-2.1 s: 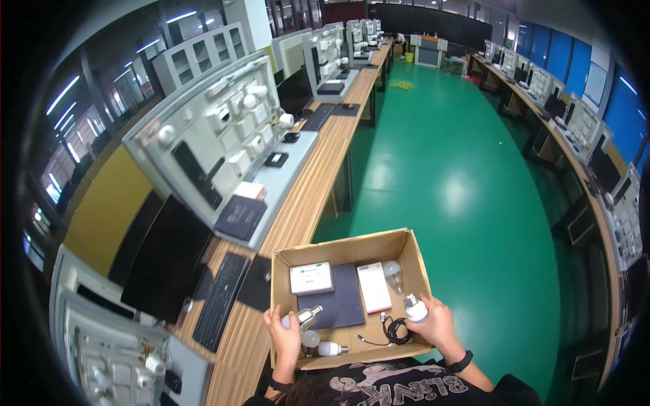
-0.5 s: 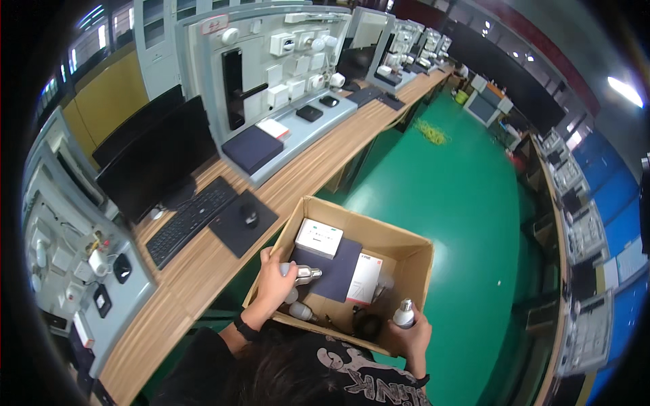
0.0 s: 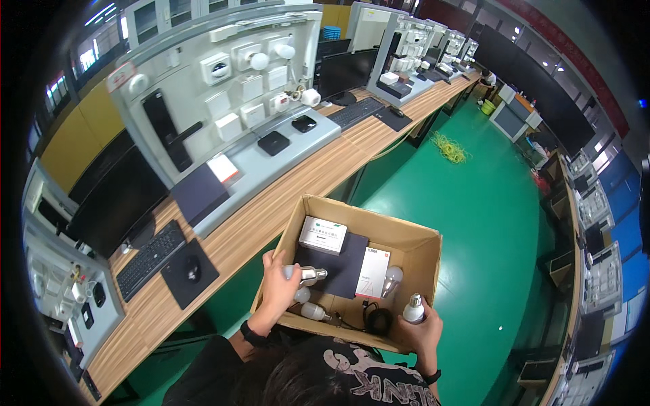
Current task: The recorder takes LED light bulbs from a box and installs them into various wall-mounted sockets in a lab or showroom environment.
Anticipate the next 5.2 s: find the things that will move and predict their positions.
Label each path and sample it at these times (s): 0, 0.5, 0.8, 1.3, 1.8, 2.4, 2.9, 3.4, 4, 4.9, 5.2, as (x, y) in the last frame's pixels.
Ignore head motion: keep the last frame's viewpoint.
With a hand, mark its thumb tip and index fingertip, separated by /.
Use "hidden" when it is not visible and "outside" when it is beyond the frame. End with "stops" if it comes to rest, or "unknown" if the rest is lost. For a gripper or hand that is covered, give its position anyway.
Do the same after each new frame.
open cardboard box: (350, 274) (414, 178) (417, 146) (409, 113) (391, 108) (398, 111) (396, 110) (396, 110) (391, 110) stops
white LED bulb: (413, 310) (460, 202) (456, 153) (437, 108) (414, 102) (415, 103) (412, 102) (414, 103) (408, 103) (421, 94) (436, 100)
LED bulb with silver neck: (304, 274) (381, 173) (393, 149) (396, 120) (383, 115) (390, 121) (385, 119) (386, 120) (375, 119) (391, 108) (424, 102)
left hand: (297, 264)/(282, 250) (377, 164)/(362, 159) (388, 141)/(373, 140) (392, 112)/(378, 117) (378, 109)/(367, 114) (386, 116)/(377, 120) (382, 112)/(373, 118) (382, 113)/(373, 117) (372, 111)/(361, 116) (387, 99)/(380, 102) (418, 93)/(416, 100)
right hand: (402, 316)/(422, 297) (454, 206)/(463, 195) (454, 158)/(456, 148) (439, 112)/(436, 106) (416, 105)/(412, 99) (419, 105)/(412, 100) (416, 105)/(408, 99) (416, 106)/(411, 101) (411, 106)/(405, 99) (422, 96)/(416, 94) (436, 103)/(432, 99)

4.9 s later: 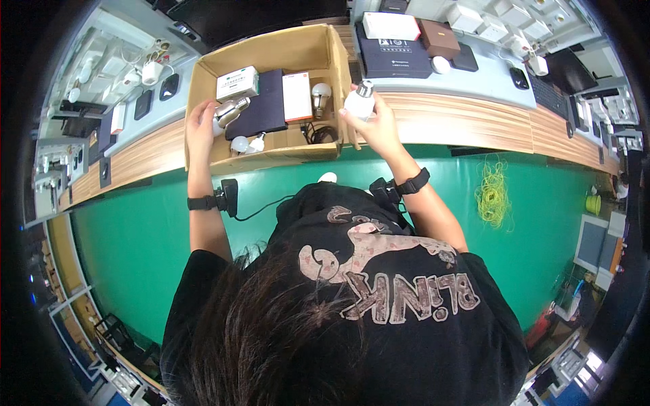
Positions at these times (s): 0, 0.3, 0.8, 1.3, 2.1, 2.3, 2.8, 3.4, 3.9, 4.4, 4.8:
white LED bulb: (360, 101) (422, 135) (471, 159) (517, 95) (518, 84) (518, 91) (548, 44) (553, 27) (553, 24) (554, 25) (559, 28)
LED bulb with silver neck: (227, 114) (330, 129) (417, 147) (455, 112) (489, 106) (500, 88) (513, 95) (487, 90) (482, 88) (473, 89) (465, 90)
left hand: (211, 102)/(212, 97) (312, 103)/(324, 110) (422, 126)/(421, 134) (455, 97)/(453, 104) (493, 100)/(485, 101) (505, 83)/(495, 81) (516, 93)/(508, 84) (490, 87)/(482, 82) (485, 83)/(476, 78) (475, 84)/(467, 80) (467, 85)/(458, 82)
right hand: (342, 112)/(354, 93) (409, 142)/(424, 126) (478, 161)/(487, 157) (519, 94)/(524, 88) (532, 81)/(529, 77) (534, 89)/(531, 85) (559, 50)/(555, 44) (557, 31)/(566, 28) (555, 27)/(564, 23) (554, 24)/(563, 25) (559, 25)/(564, 29)

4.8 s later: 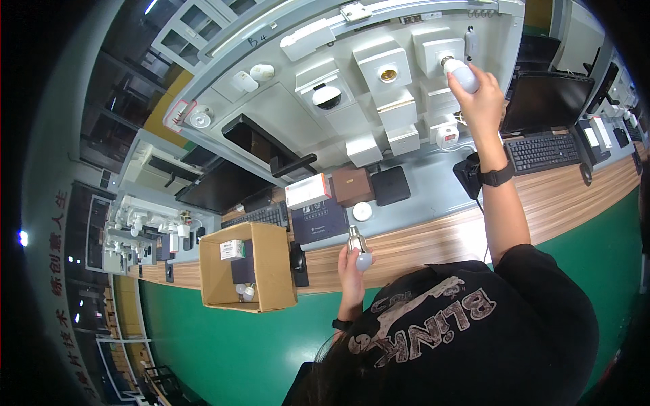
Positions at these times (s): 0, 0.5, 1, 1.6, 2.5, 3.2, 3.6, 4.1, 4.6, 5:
white LED bulb: (460, 74) (454, 72) (456, 72) (460, 71) (416, 151) (460, 163) (456, 163) (457, 164) (452, 167) (466, 108)
LED bulb with silver neck: (359, 250) (358, 249) (356, 252) (357, 252) (366, 248) (398, 218) (393, 220) (392, 223) (386, 229) (374, 230)
left hand: (354, 247)/(355, 240) (354, 247)/(356, 241) (351, 250)/(353, 244) (353, 250)/(355, 245) (363, 245)/(365, 240) (396, 213)/(397, 210) (391, 215)/(393, 212) (388, 218)/(391, 216) (383, 225)/(384, 223) (368, 226)/(373, 222)
right hand: (451, 73)/(471, 64) (458, 62)/(461, 60) (452, 60)/(461, 56) (448, 71)/(469, 61) (443, 82)/(458, 65) (445, 178)/(445, 163) (457, 179)/(447, 165) (461, 166)/(451, 156) (457, 171)/(451, 157) (462, 118)/(469, 96)

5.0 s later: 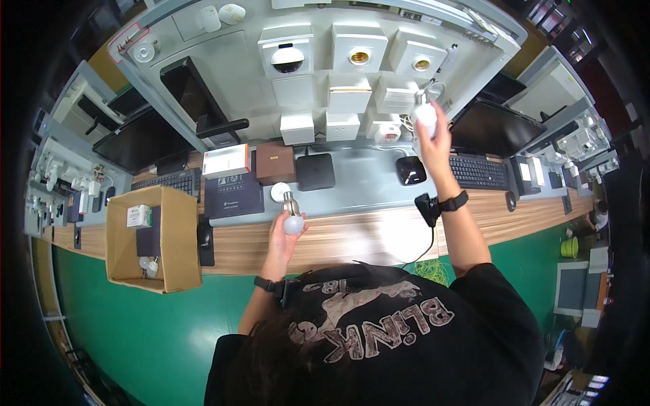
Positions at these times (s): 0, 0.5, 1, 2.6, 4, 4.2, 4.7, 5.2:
white LED bulb: (424, 114) (436, 84) (432, 76) (435, 72) (450, 72) (444, 73) stops
LED bulb with silver neck: (291, 214) (310, 217) (307, 225) (279, 227) (255, 234) (256, 233) (261, 227) (268, 223)
left hand: (286, 209)/(292, 207) (301, 208)/(312, 201) (297, 216)/(310, 211) (267, 217)/(281, 213) (243, 228)/(254, 223) (244, 227)/(255, 221) (249, 220)/(260, 216) (256, 213)/(268, 210)
right hand: (415, 122)/(428, 104) (424, 83)/(444, 72) (418, 71)/(440, 63) (433, 59)/(448, 82) (443, 68)/(466, 70) (432, 72)/(459, 69) (457, 62)/(454, 75) (438, 74)/(458, 80)

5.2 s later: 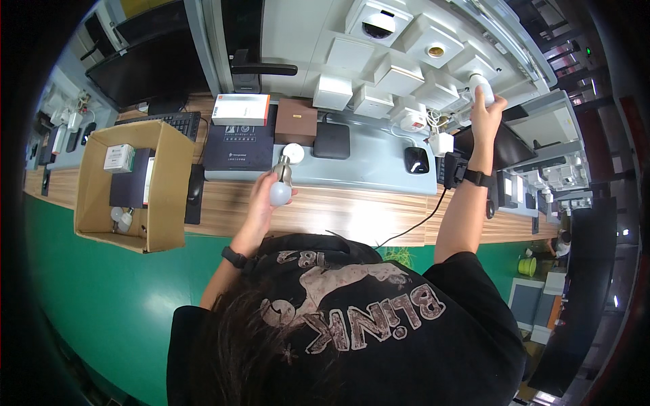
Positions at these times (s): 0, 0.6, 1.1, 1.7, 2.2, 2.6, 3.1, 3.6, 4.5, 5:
right hand: (478, 85)/(489, 95) (498, 90)/(482, 89) (473, 89)/(485, 82) (493, 87)/(481, 89) (468, 86)/(488, 86) (472, 87)/(492, 91) (480, 89)/(496, 89) (472, 83)/(491, 92) (466, 82)/(486, 75) (468, 76)/(488, 82)

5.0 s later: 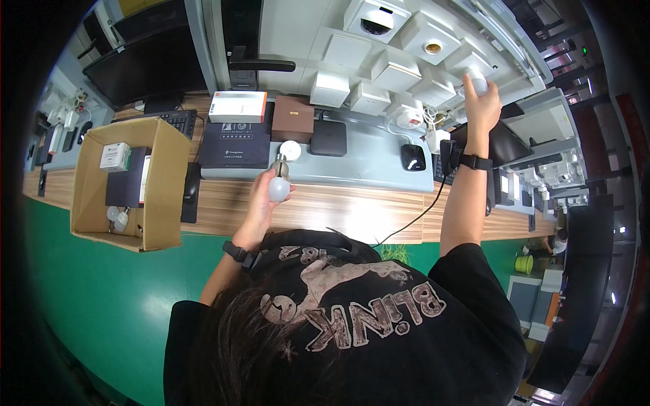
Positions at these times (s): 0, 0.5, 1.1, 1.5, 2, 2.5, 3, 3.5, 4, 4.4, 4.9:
LED bulb with silver neck: (279, 179) (277, 179) (275, 179) (275, 179) (295, 162) (323, 158) (442, 73) (439, 66) (440, 66) (434, 66) (430, 67)
right hand: (466, 73)/(486, 80) (468, 72)/(483, 81) (464, 77)/(485, 78) (464, 76)/(484, 79) (359, 138)/(370, 113) (317, 172)/(328, 139) (428, 71)/(452, 65) (424, 60)/(446, 53) (424, 65)/(456, 57) (418, 67)/(452, 63) (424, 84)/(444, 63)

